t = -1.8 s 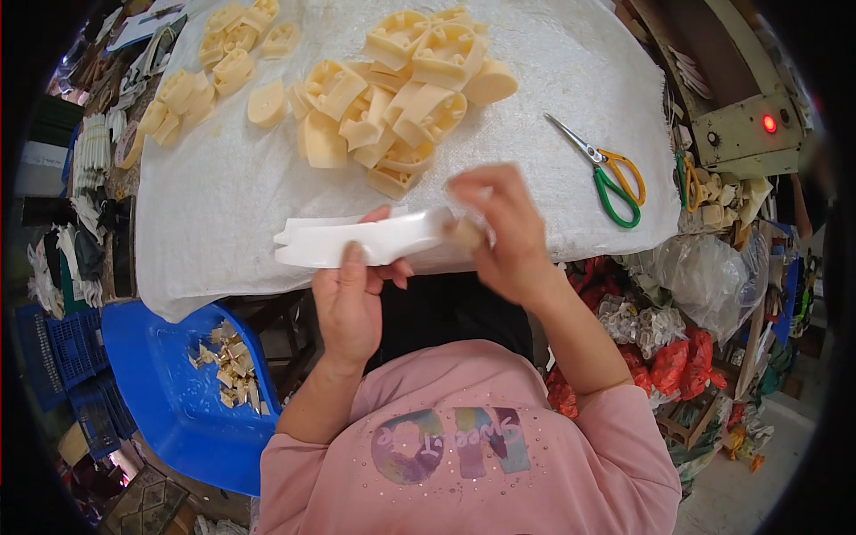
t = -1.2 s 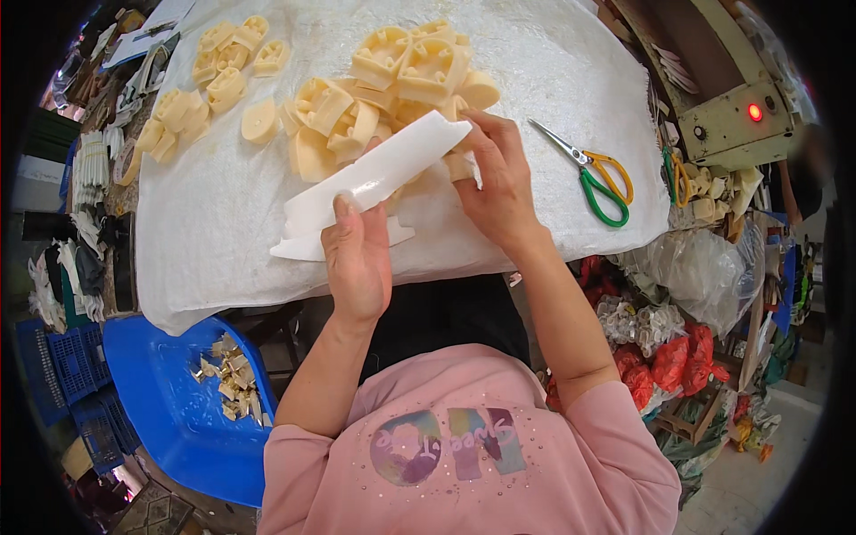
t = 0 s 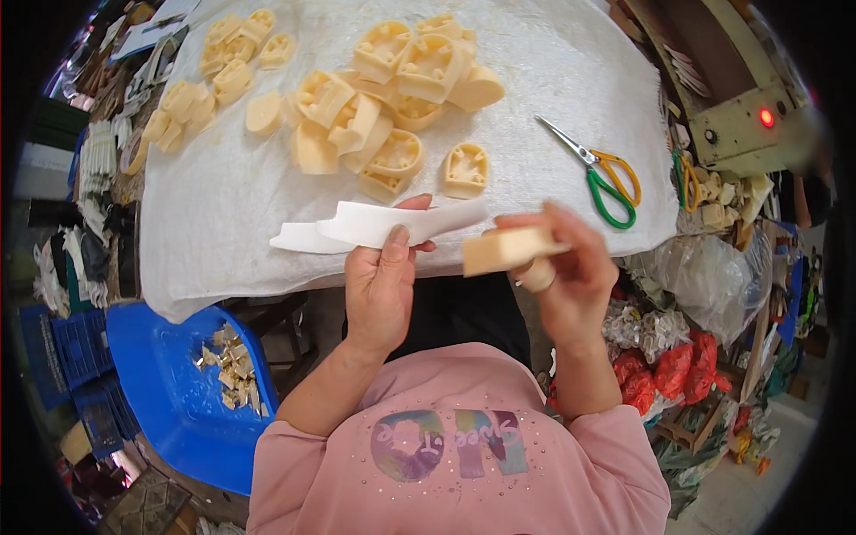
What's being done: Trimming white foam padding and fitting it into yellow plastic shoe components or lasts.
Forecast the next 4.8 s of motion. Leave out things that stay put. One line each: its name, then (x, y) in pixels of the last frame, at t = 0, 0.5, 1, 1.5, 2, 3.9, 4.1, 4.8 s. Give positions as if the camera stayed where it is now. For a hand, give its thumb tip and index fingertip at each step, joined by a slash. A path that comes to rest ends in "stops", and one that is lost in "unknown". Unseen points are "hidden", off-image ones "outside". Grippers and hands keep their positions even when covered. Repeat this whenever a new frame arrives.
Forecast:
white-backed gold strip: (408, 222) (387, 257) (385, 274) (402, 257) (424, 276) (440, 293) (442, 300) (443, 232)
yellow plastic heel block: (508, 249) (449, 284) (444, 277) (445, 265) (453, 269) (461, 305) (462, 311) (415, 258)
left hand: (397, 231)/(420, 202) (390, 266)/(420, 229) (389, 282)/(418, 235) (371, 273)/(389, 242) (412, 281)/(416, 262) (443, 296)/(434, 292) (444, 301)/(433, 303) (405, 285)/(410, 284)
right hand: (514, 266)/(538, 207) (473, 272)/(476, 266) (464, 273)/(466, 254) (468, 284)/(453, 271) (477, 296)/(461, 280) (474, 312)/(456, 292) (475, 319)/(453, 301) (470, 330)/(468, 290)

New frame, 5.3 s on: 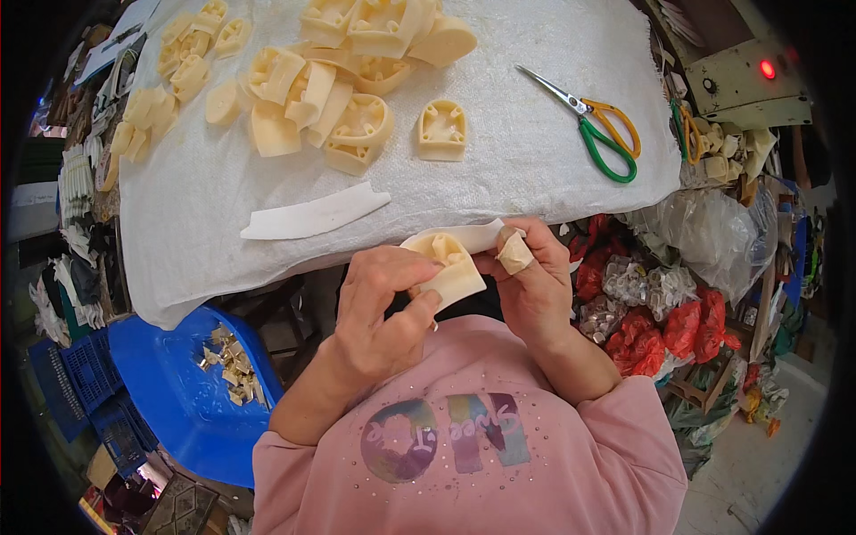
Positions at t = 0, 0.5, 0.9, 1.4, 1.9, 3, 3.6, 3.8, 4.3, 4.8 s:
yellow plastic heel block: (444, 266) (443, 255) (427, 241) (445, 253) (441, 267) (461, 280) (450, 259) (448, 254) (460, 268) (467, 259)
left hand: (436, 297)/(431, 301) (444, 285)/(444, 300) (417, 262)/(422, 263) (443, 274)/(436, 273) (436, 290)/(433, 286) (450, 296)/(448, 302) (448, 270)/(427, 260) (445, 259)/(427, 250) (456, 263)/(444, 250) (461, 293)/(457, 283)
right hand: (513, 244)/(489, 227) (492, 267)/(465, 234) (479, 258)/(474, 198) (484, 237)/(464, 229) (490, 206)/(471, 216) (472, 299)/(441, 222) (472, 258)/(461, 234) (469, 252)/(461, 234) (466, 253)/(479, 241) (469, 282)/(459, 190)

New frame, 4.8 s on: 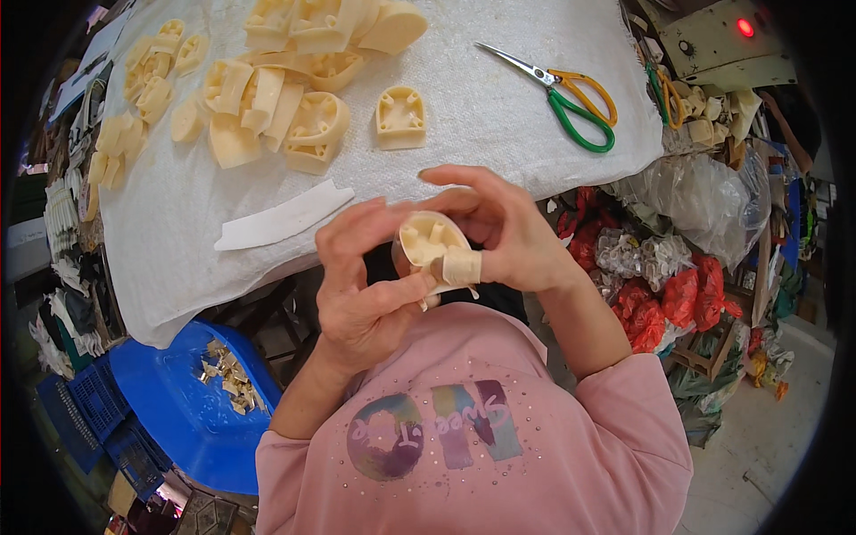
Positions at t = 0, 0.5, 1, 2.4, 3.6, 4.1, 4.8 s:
white-backed gold strip: (428, 214) (407, 219) (398, 234) (394, 222) (381, 230) (384, 231) (352, 197)
yellow plastic heel block: (435, 249) (409, 253) (408, 269) (403, 254) (405, 254) (403, 261) (380, 226)
left hand: (432, 284)/(426, 274) (394, 248)/(398, 190) (390, 239)/(398, 190) (361, 227)/(380, 206) (402, 270)/(376, 201) (374, 244)/(390, 205) (294, 213)/(355, 167)
right hand: (439, 272)/(421, 178) (408, 287)/(418, 172) (409, 296)/(398, 203) (410, 250)/(391, 214) (418, 226)/(395, 215) (402, 228)/(392, 217) (431, 191)/(399, 176)

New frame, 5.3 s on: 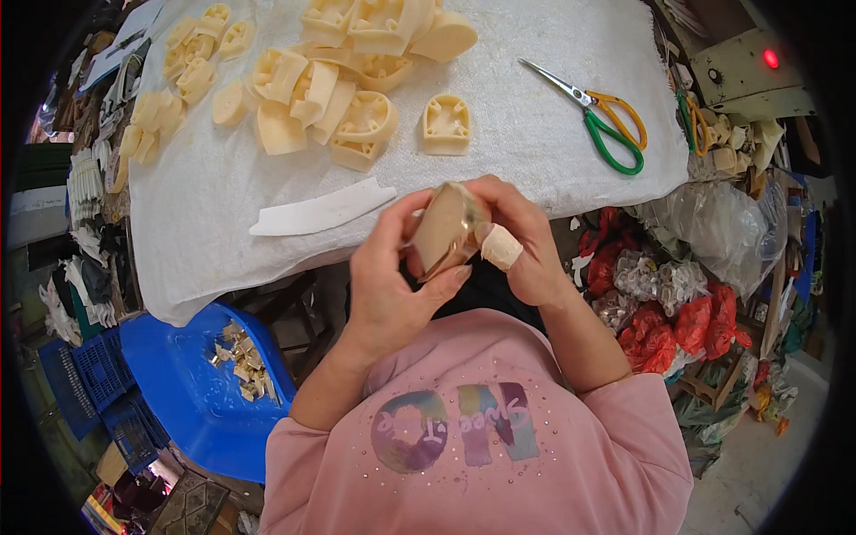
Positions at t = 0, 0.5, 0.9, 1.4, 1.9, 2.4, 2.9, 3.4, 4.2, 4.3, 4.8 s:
white-backed gold strip: (464, 230) (437, 281) (455, 198) (451, 191) (457, 182) (406, 245) (410, 260) (404, 251) (415, 207) (419, 206) (423, 202)
yellow plastic heel block: (447, 230) (449, 251) (457, 238) (449, 230) (444, 221) (422, 222) (422, 234) (415, 223) (416, 238) (418, 238) (422, 231)
scissors with green and orange handles: (584, 100) (584, 100) (584, 100) (584, 100) (584, 100) (584, 100) (584, 99) (564, 248) (524, 292) stops
left hand: (466, 267)/(420, 190) (447, 275)/(445, 213) (467, 253)/(439, 211) (461, 235)/(429, 199) (458, 243)/(432, 189) (450, 260)/(417, 179) (425, 276)/(408, 183) (439, 261)/(395, 185) (434, 267)/(400, 209) (435, 267)/(403, 210) (437, 262)/(405, 200)
right hand: (467, 229)/(454, 192) (457, 215)/(457, 216) (474, 202)/(450, 199) (465, 214)/(447, 179) (472, 212)/(453, 168) (491, 230)/(499, 169) (621, 142)/(606, 106) (547, 298)/(547, 223) (518, 329)/(502, 280) (517, 331)/(501, 282) (511, 331)/(499, 289)

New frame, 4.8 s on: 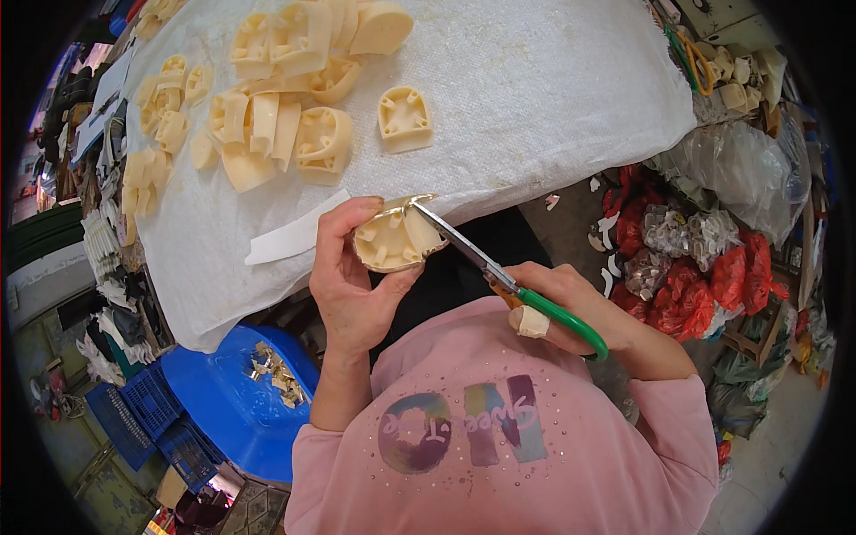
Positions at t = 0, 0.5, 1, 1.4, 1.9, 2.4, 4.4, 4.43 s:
white-backed gold strip: (393, 207) (366, 260) (373, 269) (376, 267) (398, 247) (437, 207) (329, 277) (302, 285)
yellow plastic heel block: (397, 237) (367, 230) (379, 238) (383, 238) (405, 216) (447, 180) (315, 272) (289, 286)
scissors with green and orange handles: (508, 282) (523, 277) (529, 261) (527, 251) (580, 158) (622, 137) (594, 67) (593, 68)
left hand: (421, 265)/(373, 210) (394, 260)/(338, 200) (398, 273)/(363, 204) (407, 273)/(371, 204) (428, 253)/(385, 186) (447, 217)/(422, 155) (344, 286)/(288, 258) (315, 298)/(266, 280)
right hand: (511, 325)/(493, 281) (531, 324)/(513, 253) (565, 280)/(544, 229) (577, 262)/(536, 219) (580, 215)/(572, 154) (595, 190)/(585, 109) (594, 91)/(601, 56) (597, 89)/(603, 56)

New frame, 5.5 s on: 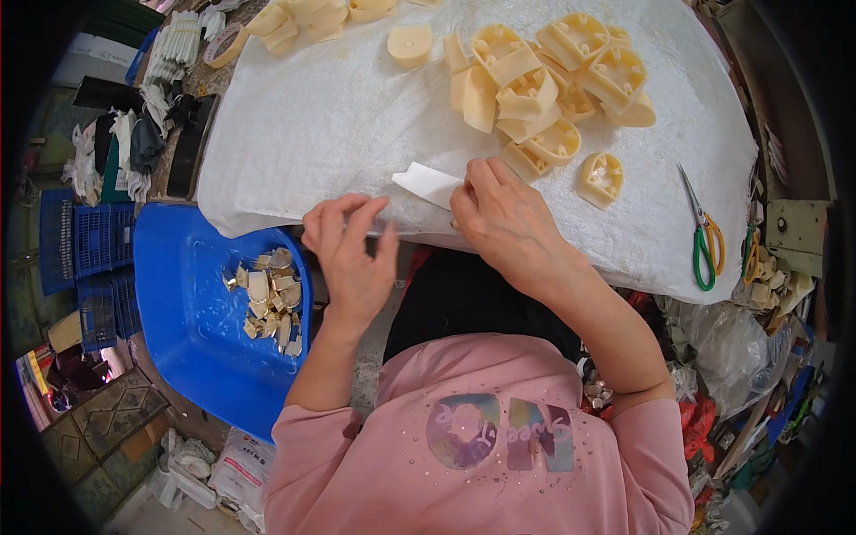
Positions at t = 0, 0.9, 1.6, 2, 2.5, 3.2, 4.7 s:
white-backed gold strip: (439, 187) (454, 193) (444, 186) (592, 162) (605, 223) (523, 203) (559, 215)
white curved strip: hidden hidden hidden (464, 199) (486, 193) stops
yellow plastic heel block: (599, 179) (599, 179) (599, 179) (599, 179) (599, 179) (625, 171) (570, 312)
left hand: (384, 230)/(381, 204) (437, 213)/(435, 206) (444, 221)/(450, 210) (453, 214)/(456, 204) (524, 257)/(509, 222) (485, 189)/(518, 166) (538, 211)/(569, 188)
right hand: (478, 219)/(479, 207) (485, 211)/(480, 206) (479, 212)/(475, 202) (613, 180)/(613, 165) (609, 248)/(624, 241) (619, 207)/(625, 173) (562, 318)/(585, 281)

